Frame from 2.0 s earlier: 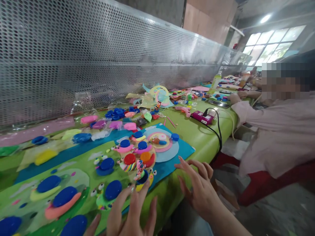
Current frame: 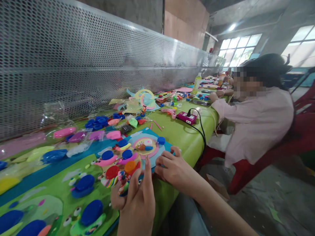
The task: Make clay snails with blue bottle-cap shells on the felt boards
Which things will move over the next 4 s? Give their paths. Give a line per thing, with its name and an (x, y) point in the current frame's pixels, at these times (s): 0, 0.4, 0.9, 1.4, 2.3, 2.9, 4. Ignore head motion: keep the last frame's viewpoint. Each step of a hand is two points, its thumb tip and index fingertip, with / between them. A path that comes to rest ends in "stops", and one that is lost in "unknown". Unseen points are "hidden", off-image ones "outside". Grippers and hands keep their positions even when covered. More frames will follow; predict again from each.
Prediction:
left hand: (143, 186)/(149, 164) (142, 185)/(149, 165) (143, 183)/(149, 164) (144, 183)/(151, 164) (143, 184)/(149, 164) (147, 182)/(150, 165) (167, 203)/(166, 185)
right hand: (154, 169)/(157, 172) (156, 172)/(156, 170) (157, 173)/(157, 173) (162, 170)/(158, 175) (166, 167)/(163, 168) (166, 169)/(163, 171) (207, 161)/(205, 155)

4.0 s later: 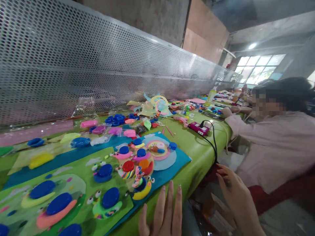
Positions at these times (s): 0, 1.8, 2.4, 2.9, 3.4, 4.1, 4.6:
pink hot glue gun: (181, 121) (185, 110) (205, 167) (205, 181) stops
left hand: (178, 206)/(179, 188) (164, 204)/(165, 188) (165, 207)/(166, 191) (163, 209)/(162, 189) (158, 214)/(158, 192) (163, 208)/(160, 188) (166, 205)/(167, 187)
right hand: (219, 174)/(217, 168) (184, 116)/(186, 114) (206, 183)/(210, 185) (207, 191)/(200, 186) (210, 191)/(203, 188) (211, 190)/(203, 188) (214, 189)/(206, 185)

